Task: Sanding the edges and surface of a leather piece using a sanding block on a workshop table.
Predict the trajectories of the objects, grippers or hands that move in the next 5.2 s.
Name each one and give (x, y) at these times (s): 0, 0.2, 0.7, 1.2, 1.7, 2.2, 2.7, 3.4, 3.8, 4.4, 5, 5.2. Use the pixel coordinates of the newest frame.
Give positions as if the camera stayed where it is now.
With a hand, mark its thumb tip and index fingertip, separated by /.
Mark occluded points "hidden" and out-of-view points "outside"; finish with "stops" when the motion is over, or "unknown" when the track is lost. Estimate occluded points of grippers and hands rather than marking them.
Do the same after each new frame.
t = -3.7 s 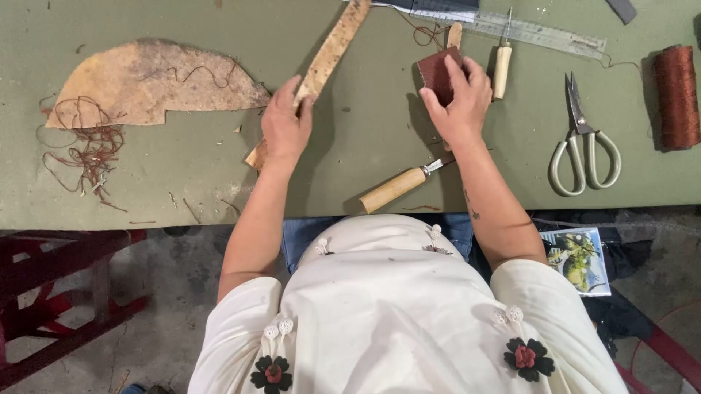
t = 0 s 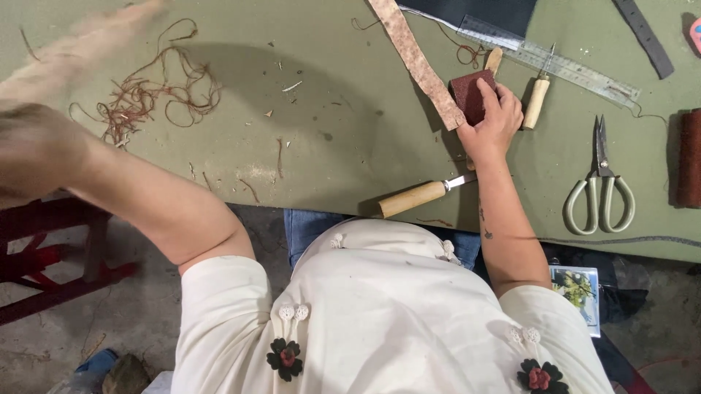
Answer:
curved tan leather piece: (71, 57) (173, 72) (172, 65) (218, 109) (383, 119) (397, 117) (396, 116) (387, 123) stops
reddish-brown sanding block: (473, 95) (474, 98) (475, 97) (472, 96) (509, 82) (549, 78) (478, 131) (510, 97) (510, 97) (510, 97) (484, 88) (478, 98)
wooden-handled chisel: (429, 192) (429, 192) (429, 192) (429, 192) (429, 192) (429, 192) (429, 192) (435, 191) (459, 175) (570, 160) stops
left hand: outside/(18, 141) (150, 59)/(137, 46) (93, 131)/(98, 65) (87, 147)/(55, 111) (261, 91)/(258, 72) (396, 147)/(386, 104) (412, 156)/(407, 114) (412, 213)/(401, 201) (437, 208)/(432, 199) (428, 164)/(435, 136) (417, 129)/(402, 82) (417, 128)/(397, 79)
right hand: (456, 109)/(478, 83) (458, 110)/(479, 83) (459, 108)/(482, 83) (464, 117)/(482, 80) (487, 98)/(524, 76) (530, 88)/(569, 64) (507, 96)/(509, 83) (542, 119)/(554, 103) (449, 206)/(499, 163) (560, 164)/(587, 140) (465, 99)/(485, 76) (461, 108)/(473, 87)

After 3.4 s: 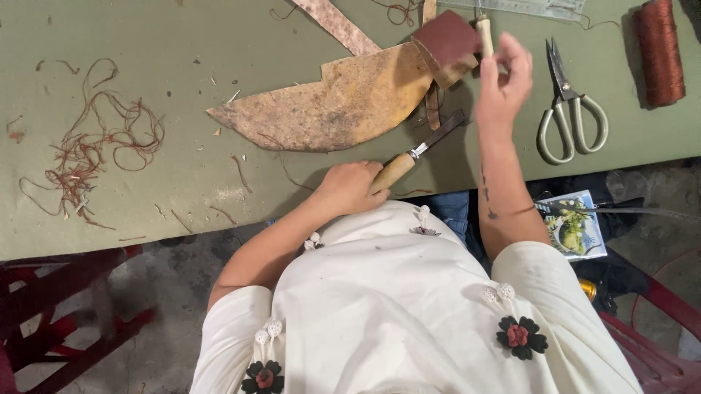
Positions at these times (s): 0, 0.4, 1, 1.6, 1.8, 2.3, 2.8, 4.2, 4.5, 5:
reddish-brown sanding block: (447, 42) (447, 42) (447, 42) (422, 44) (417, 57) (388, 78) (389, 79) (355, 142) (357, 142) (362, 145)
wooden-handled chisel: (403, 163) (419, 142) (528, 93) stops
left hand: (386, 192)/(373, 183) (407, 181)/(400, 173) (388, 139)/(387, 107) (368, 105)/(338, 62) (368, 104)/(333, 60) (326, 73)/(323, 69) (389, 162)/(378, 114) (361, 143)/(337, 116) (353, 137)/(346, 133) (356, 137)/(351, 139)
right hand: (488, 60)/(494, 40) (416, 177)/(455, 118) (520, 100)/(539, 69) (407, 61)/(420, 31) (405, 72)/(409, 47) (381, 92)/(381, 71) (380, 101)/(383, 73) (354, 162)/(368, 116) (354, 165)/(365, 107) (353, 162)/(353, 121)

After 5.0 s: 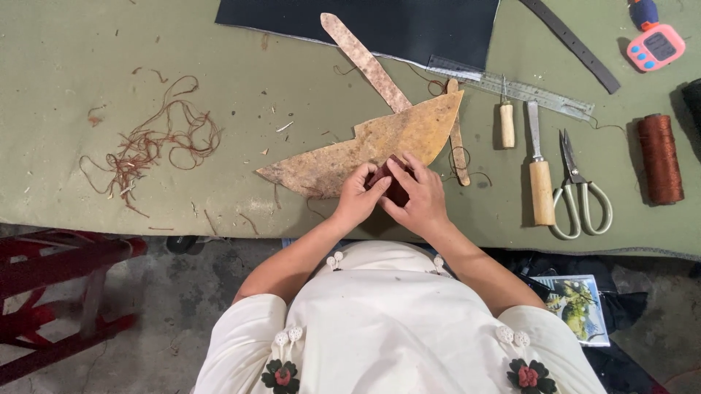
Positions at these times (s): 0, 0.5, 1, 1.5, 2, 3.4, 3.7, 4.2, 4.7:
reddish-brown sanding block: (392, 183) (418, 157) (412, 161) (419, 159) (420, 154) (419, 154) (422, 152) (421, 152) (429, 151)
left hand: (387, 176)/(382, 177) (393, 181)/(389, 165) (390, 189)/(385, 171) (390, 190)/(385, 172) (393, 193)/(386, 172) (398, 198)/(394, 165) (404, 216)/(405, 182) (343, 178)/(318, 141) (413, 208)/(407, 167)
right hand: (380, 198)/(389, 162) (403, 172)/(408, 145) (403, 181)/(401, 162) (409, 177)/(409, 157) (408, 171)/(409, 152) (404, 168)/(411, 143) (406, 164)/(415, 141) (407, 164)/(415, 141) (411, 163)/(445, 129)

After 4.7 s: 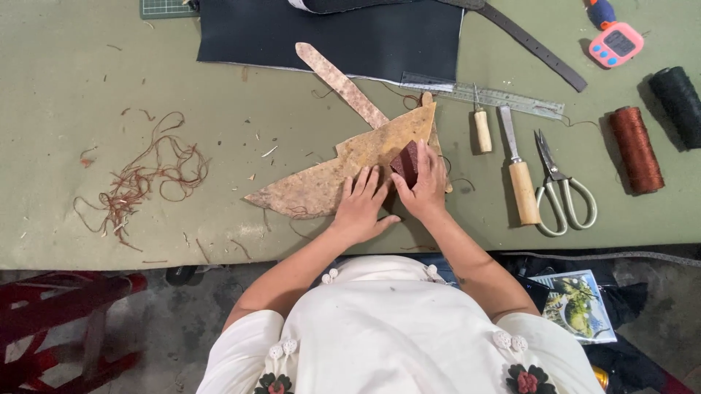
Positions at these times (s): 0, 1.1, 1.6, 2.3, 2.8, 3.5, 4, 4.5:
reddish-brown sanding block: (407, 163) (423, 157) (404, 171) (371, 199) (383, 192) (395, 176) (391, 165) (399, 140)
left hand: (399, 220)/(389, 180) (396, 219)/(390, 183) (396, 217)/(384, 177) (359, 190)/(352, 199) (364, 192)/(364, 204) (367, 198)/(361, 183) stops
right hand: (392, 176)/(420, 141) (410, 172)/(416, 145) (390, 182)/(396, 149) (386, 196)/(391, 167) (380, 214)/(378, 177) (390, 197)/(390, 169) (384, 184)/(384, 158) (392, 156)/(395, 134)

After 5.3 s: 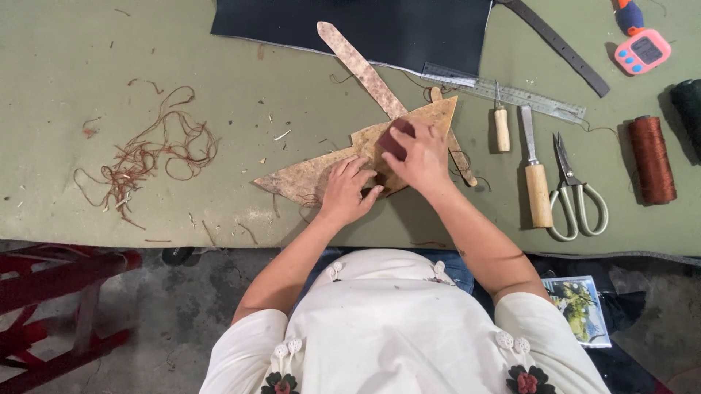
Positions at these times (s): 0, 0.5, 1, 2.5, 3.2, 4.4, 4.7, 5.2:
reddish-brown sanding block: (399, 140) (389, 154) (393, 153) (391, 162) (419, 161) (425, 159) (432, 154) (447, 155)
right hand: (389, 156)/(392, 132) (383, 173)/(382, 148) (385, 171)/(387, 146) (385, 181)/(386, 155) (408, 177)/(414, 153) (414, 175)/(422, 150) (420, 169)/(431, 144) (436, 164)/(451, 135)

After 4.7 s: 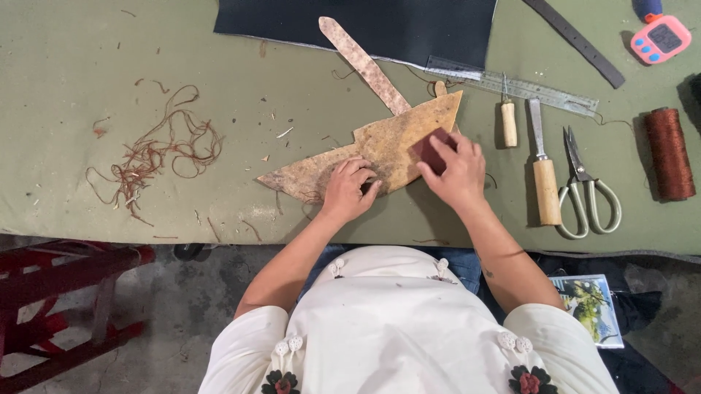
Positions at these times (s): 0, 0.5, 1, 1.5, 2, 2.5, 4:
curved tan leather piece: (367, 154) (366, 153) (365, 155) (361, 144) (351, 163) (337, 172) (345, 166)
reddish-brown sanding block: (435, 151) (449, 152) (484, 154) (496, 155) (488, 151) (431, 144) (450, 146)
left hand: (379, 183)/(373, 177) (378, 182)/(373, 176) (412, 195)/(409, 161) (387, 166)/(385, 158) (378, 142)/(379, 136) (391, 158)/(392, 161) (394, 154)/(392, 159)
right hand: (423, 166)/(433, 140) (438, 162)/(453, 132) (509, 146)/(485, 127) (508, 160)/(507, 126) (492, 157)/(503, 126) (414, 161)/(434, 123) (440, 150)/(450, 119)

